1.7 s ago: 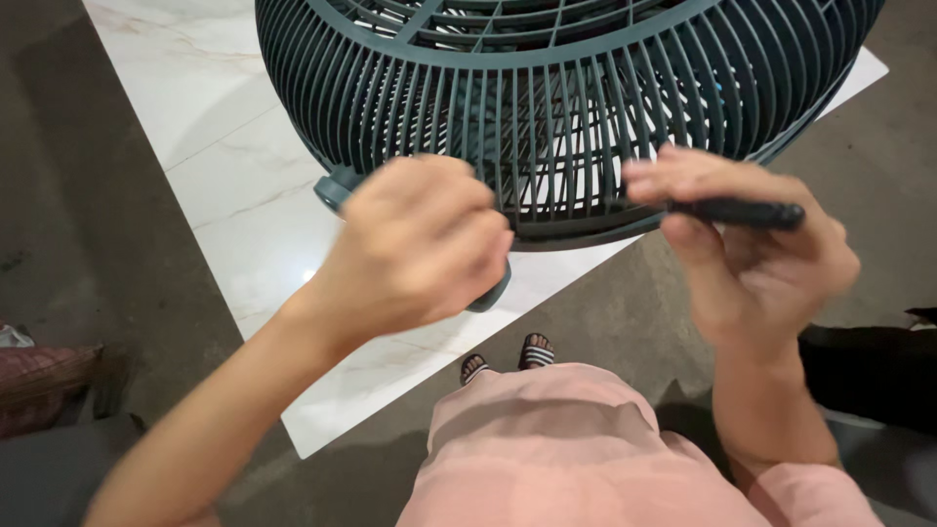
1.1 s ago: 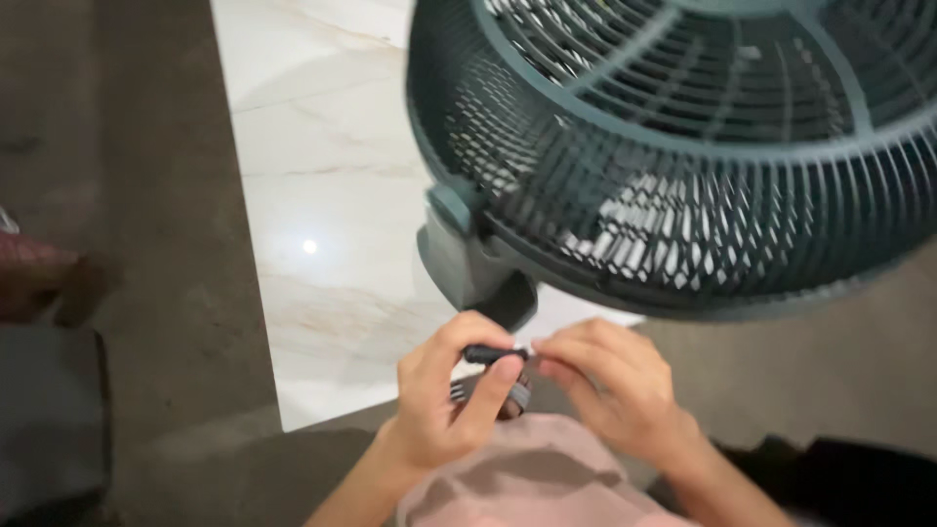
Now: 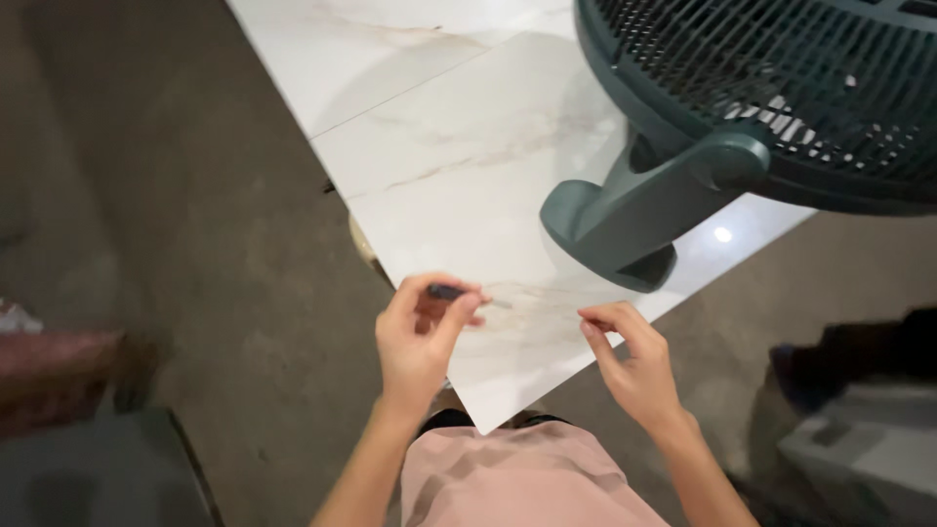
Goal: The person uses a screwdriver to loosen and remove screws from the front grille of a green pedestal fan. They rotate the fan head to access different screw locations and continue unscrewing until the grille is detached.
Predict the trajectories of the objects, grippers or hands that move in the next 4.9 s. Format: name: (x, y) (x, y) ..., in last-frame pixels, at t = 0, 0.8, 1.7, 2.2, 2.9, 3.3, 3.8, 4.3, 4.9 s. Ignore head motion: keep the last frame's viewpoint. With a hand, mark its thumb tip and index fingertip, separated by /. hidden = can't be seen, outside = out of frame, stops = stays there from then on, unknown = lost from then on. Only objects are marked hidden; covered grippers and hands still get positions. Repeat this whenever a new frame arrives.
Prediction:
small black screwdriver: (460, 296) (480, 154) (599, 59) (639, 102) (675, 114) (708, 126) (724, 140) (717, 133) hidden
dark green fan: (747, 88) (775, 152) (756, 127) (699, 115) (709, 88) (739, 87) (809, 51) (809, 51) (770, 66)
left hand: (470, 297)/(460, 282) (470, 140)/(485, 143) (611, 68)/(618, 47) (649, 118)/(649, 91) (682, 127)/(679, 108) (719, 141)/(703, 120) (733, 149)/(706, 138) (752, 142)/(717, 131) (572, 98)/(604, 111)
right hand: (586, 327)/(585, 314) (643, 210)/(761, 253) (656, 225)/(755, 254) (659, 244)/(776, 261) (686, 232)/(783, 219) (723, 248)/(853, 221) (763, 175)/(803, 154) (720, 149)/(732, 119) (686, 127)/(732, 111)

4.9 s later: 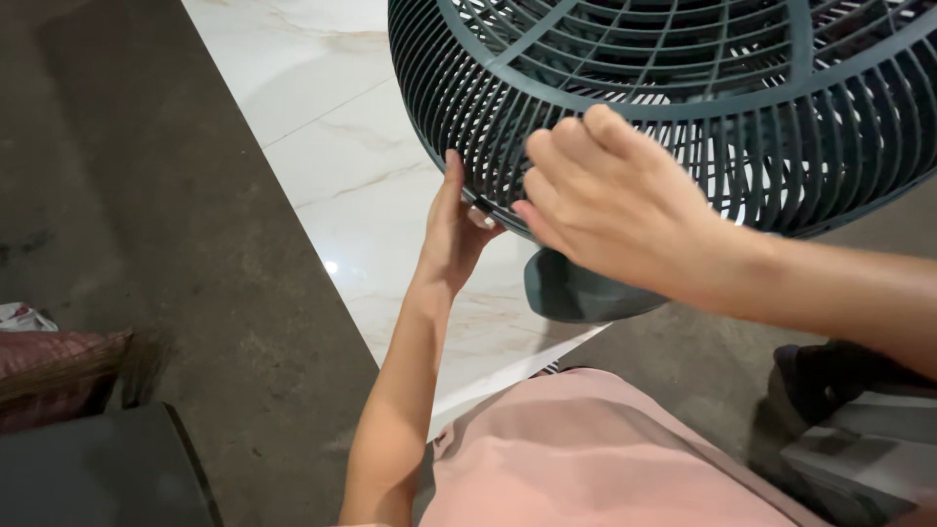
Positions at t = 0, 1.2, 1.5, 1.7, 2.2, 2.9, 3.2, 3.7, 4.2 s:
small black screwdriver: hidden hidden (556, 211) (556, 187) hidden hidden hidden hidden hidden
dark green fan: (659, 117) (650, 106) (650, 106) (650, 106) (650, 106) (649, 144) (656, 142) (653, 141) (640, 147)
left hand: (448, 153)/(500, 158) (477, 160)/(431, 134) (570, 218)/(549, 190) (570, 205)/(556, 157) (522, 229)/(526, 220) (509, 240)/(507, 232) (539, 239)/(495, 252) (516, 238)/(525, 223) (527, 255)/(515, 250)
right hand: (522, 209)/(569, 192) (613, 198)/(613, 188) (589, 222)/(604, 195) (583, 213)/(615, 179) (704, 273)/(767, 126) (922, 209)/(866, 140) (929, 216)/(873, 137) (916, 214)/(854, 147) (896, 216)/(837, 163)

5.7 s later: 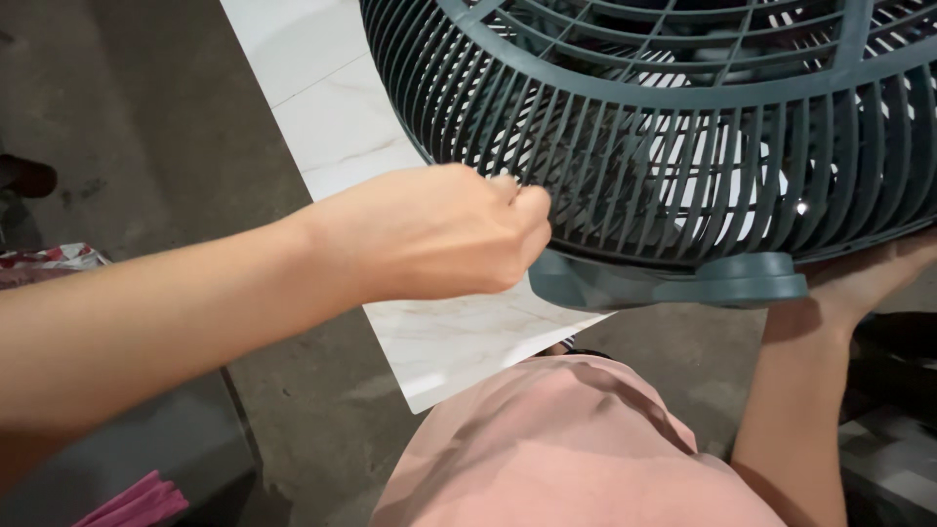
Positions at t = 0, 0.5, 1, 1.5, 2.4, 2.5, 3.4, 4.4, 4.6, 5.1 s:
small black screwdriver: hidden hidden hidden hidden hidden (507, 217) (523, 212) (513, 194) (520, 188) (519, 211)
dark green fan: (651, 110) (646, 121) (653, 122) (645, 112) (651, 115) (650, 114) (673, 95) (652, 89) stops
left hand: (488, 242)/(485, 226) (482, 249)/(476, 235) (494, 227)/(481, 241) (469, 226)/(474, 211) (493, 220)/(478, 223) (493, 219)/(468, 238) (527, 234)/(530, 209) (535, 203)/(516, 187) (547, 213)/(546, 188) (506, 223)/(520, 196)
right hand: outside/(889, 133) outside/(893, 120) (935, 200)/(888, 131) outside/(885, 122) outside/(884, 136) outside/(894, 119) outside/(936, 137) (599, 264)/(651, 145) (589, 276)/(573, 155) (603, 266)/(583, 147)

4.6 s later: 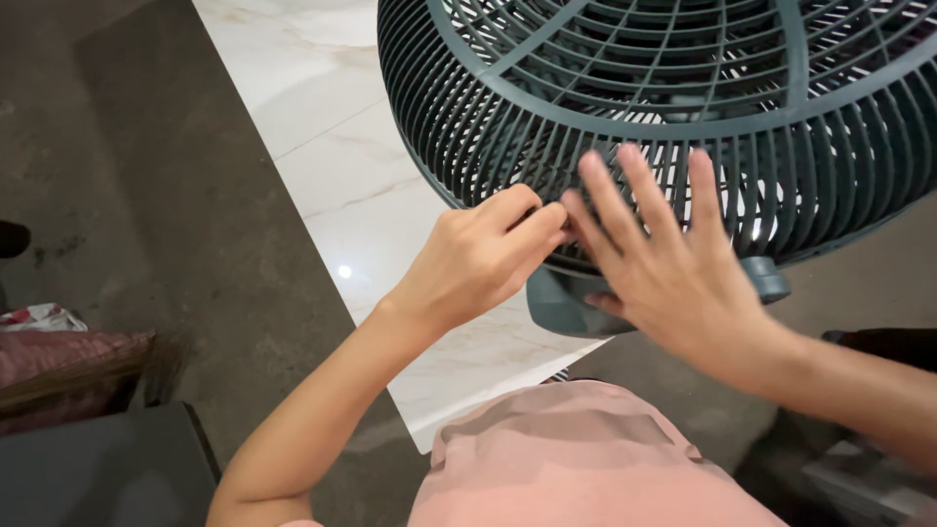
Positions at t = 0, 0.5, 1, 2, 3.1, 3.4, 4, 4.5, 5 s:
small black screwdriver: (536, 217) (536, 237) (532, 220) (541, 241) (518, 226) (531, 226) (533, 242) (531, 225) (537, 223)
dark green fan: (651, 129) (651, 129) (651, 129) (642, 146) (642, 132) stops
left hand: (560, 239)/(560, 216) (524, 247)/(537, 223) (551, 241)/(515, 227) (559, 246)/(534, 240) (565, 222)/(499, 260) (574, 234)/(517, 238) (547, 239)/(530, 228) (550, 242)/(537, 218) (525, 263)/(549, 233)
right hand: (594, 298)/(577, 189) (607, 289)/(586, 181) (590, 290)/(597, 195) (587, 223)/(555, 212) (520, 249)/(569, 239) (547, 225)/(563, 246) (550, 337)/(574, 333) (534, 249)/(579, 251) (542, 238)/(564, 251)

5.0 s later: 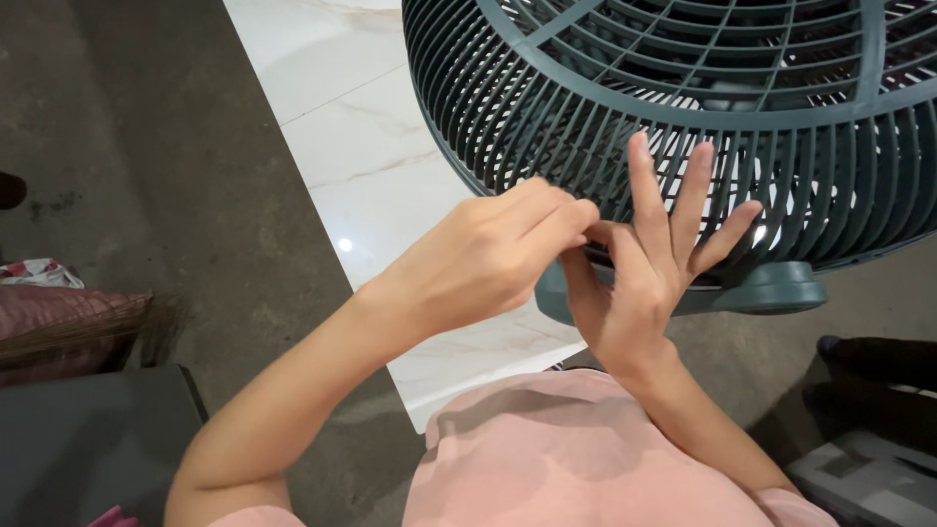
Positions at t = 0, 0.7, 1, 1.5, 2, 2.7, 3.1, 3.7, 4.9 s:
small black screwdriver: (569, 205) (577, 203) (580, 202) hidden hidden hidden hidden (568, 222) (553, 229)
left hand: (553, 247)/(583, 217) (607, 210)/(553, 199) (620, 224)/(537, 227) (537, 245)/(587, 216) (584, 229)/(545, 215) (617, 209)/(515, 224) (620, 213)/(539, 220) (538, 228)/(560, 216) (592, 242)/(519, 234)
right hand: (568, 223)/(589, 239) (581, 268)/(674, 222) (556, 233)/(614, 224) (565, 227)/(591, 223) (566, 283)/(555, 233) (566, 271)/(598, 255) (570, 206)/(593, 229) (555, 217)/(570, 213) (559, 215)/(571, 230)

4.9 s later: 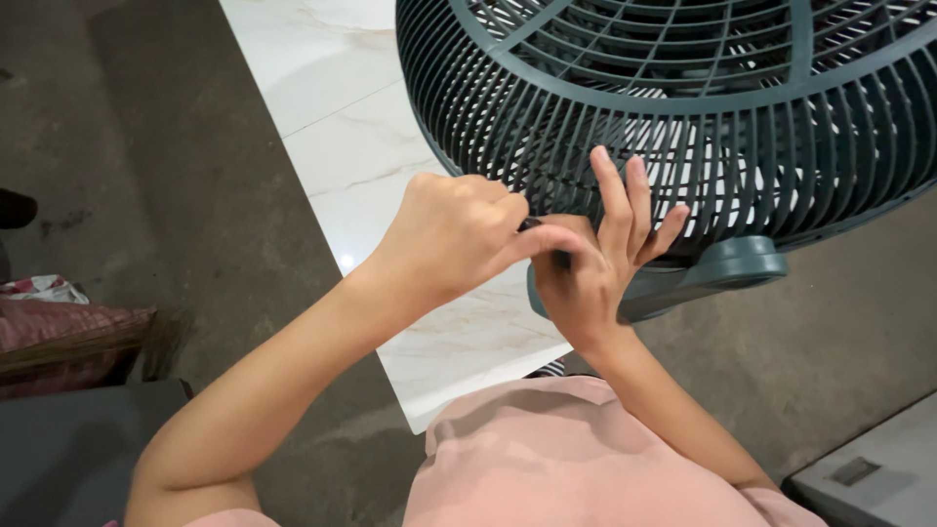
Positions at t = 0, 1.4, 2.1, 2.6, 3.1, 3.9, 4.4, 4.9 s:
small black screwdriver: (529, 225) (497, 262) (460, 232) (451, 350) (460, 357) (438, 179) (428, 95) hidden
left hand: (567, 237)/(497, 231) (512, 268)/(526, 241) (521, 267)/(525, 246) (454, 348)/(451, 344) (471, 365)/(463, 351) (421, 216)/(420, 214) (433, 91)/(432, 92) (392, 153)/(391, 160)
right hand: (540, 214)/(553, 228) (553, 303)/(568, 291) (539, 303)/(539, 280) (538, 337)/(537, 326) (541, 336)/(538, 330) (534, 325)/(534, 327) (526, 304)/(532, 308) (523, 329)/(524, 327)

